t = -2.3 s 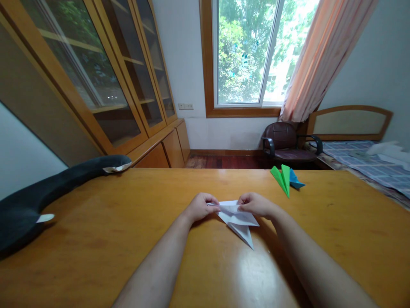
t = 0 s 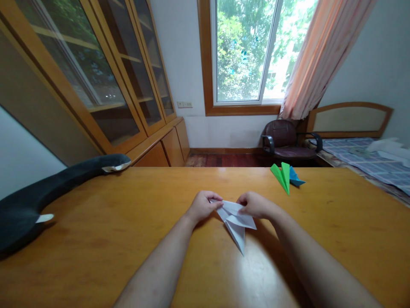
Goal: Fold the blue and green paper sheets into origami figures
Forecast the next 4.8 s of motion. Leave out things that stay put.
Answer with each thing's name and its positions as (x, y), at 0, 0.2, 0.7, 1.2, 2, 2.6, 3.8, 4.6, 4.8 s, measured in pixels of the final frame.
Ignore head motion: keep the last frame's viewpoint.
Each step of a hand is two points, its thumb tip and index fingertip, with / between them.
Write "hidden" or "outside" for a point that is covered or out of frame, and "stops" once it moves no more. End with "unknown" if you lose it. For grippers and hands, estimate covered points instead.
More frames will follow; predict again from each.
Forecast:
white folded paper: (234, 219) (231, 215) (226, 210) (219, 194) (221, 196) (222, 189) (223, 202) (225, 202) (226, 202)
left hand: (223, 204)/(222, 201) (224, 199)/(219, 185) (230, 206)/(227, 200) (219, 192)/(216, 187) (219, 190)/(218, 190) (213, 191)/(206, 177) (226, 213)/(225, 204) (221, 206)/(217, 208) (220, 202)/(217, 205)
right hand: (244, 213)/(237, 213) (241, 209)/(238, 212) (234, 204)/(230, 208) (227, 201)/(226, 189) (225, 195)/(224, 198) (235, 200)/(229, 192) (230, 210)/(222, 205) (238, 206)/(236, 207) (239, 204)/(236, 204)

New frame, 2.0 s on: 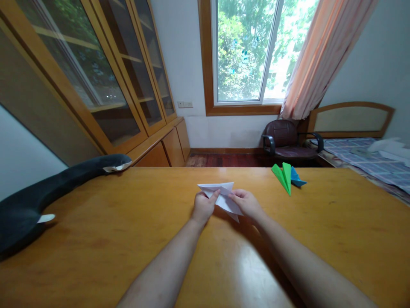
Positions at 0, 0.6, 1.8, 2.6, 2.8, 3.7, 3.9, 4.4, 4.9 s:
white folded paper: (222, 196) (223, 190) (224, 202) (227, 203) (228, 202) (223, 209) (219, 215) (216, 222) (219, 222)
left hand: (220, 190)/(219, 190) (214, 191)/(207, 177) (227, 213)/(226, 205) (222, 206)/(219, 208) (222, 202)/(218, 206) (221, 212)/(222, 210) (220, 213)/(221, 211) (220, 212)/(219, 210) (222, 208)/(223, 206)
right hand: (226, 195)/(226, 198) (236, 200)/(230, 192) (231, 210)/(223, 206) (239, 206)/(238, 208) (240, 204)/(237, 204) (240, 210)/(231, 209) (240, 209)/(233, 209) (235, 204)/(234, 205) (236, 201)/(235, 202)

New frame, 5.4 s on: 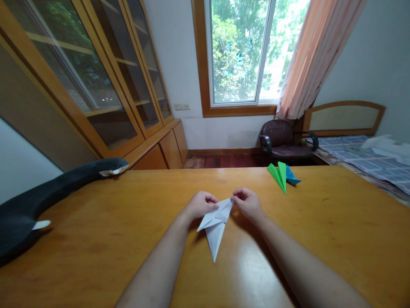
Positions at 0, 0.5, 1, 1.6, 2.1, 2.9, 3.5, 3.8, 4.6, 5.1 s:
white folded paper: (217, 222) (222, 220) (226, 218) (225, 216) (229, 214) (231, 212) (226, 210) (226, 210) (231, 220) (233, 220)
left hand: (218, 208)/(219, 207) (222, 207)/(221, 206) (225, 205)/(224, 204) (225, 202)/(223, 202) (225, 204)/(227, 201) (222, 222)/(228, 206) (221, 209)/(221, 206) (222, 204)/(220, 206) (226, 208)/(227, 200) (227, 209)/(229, 199)
right hand: (232, 198)/(233, 197) (234, 192)/(238, 190) (232, 196)/(237, 187) (226, 207)/(229, 192) (228, 207)/(230, 198) (231, 205)/(232, 196) (239, 200)/(234, 191) (233, 203)/(230, 197) (231, 198)/(239, 196) (232, 197)/(240, 197)

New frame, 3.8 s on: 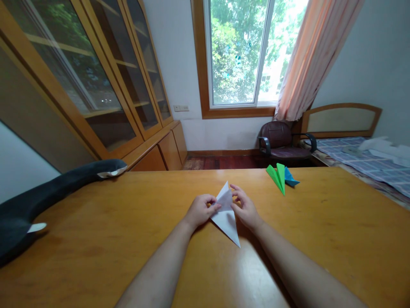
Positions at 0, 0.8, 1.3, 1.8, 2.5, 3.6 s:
white folded paper: (225, 212) (230, 222) (232, 222) (231, 225) (230, 224) (231, 213)
left hand: (221, 206)/(219, 207) (225, 210)/(225, 202) (225, 210)/(228, 201) (227, 216)/(223, 205) (228, 216)/(224, 206) (225, 211)/(221, 195)
right hand: (231, 205)/(229, 199) (229, 199)/(237, 197) (231, 199)/(239, 199) (228, 202)/(237, 199) (228, 204)/(236, 198) (232, 199)/(236, 192)

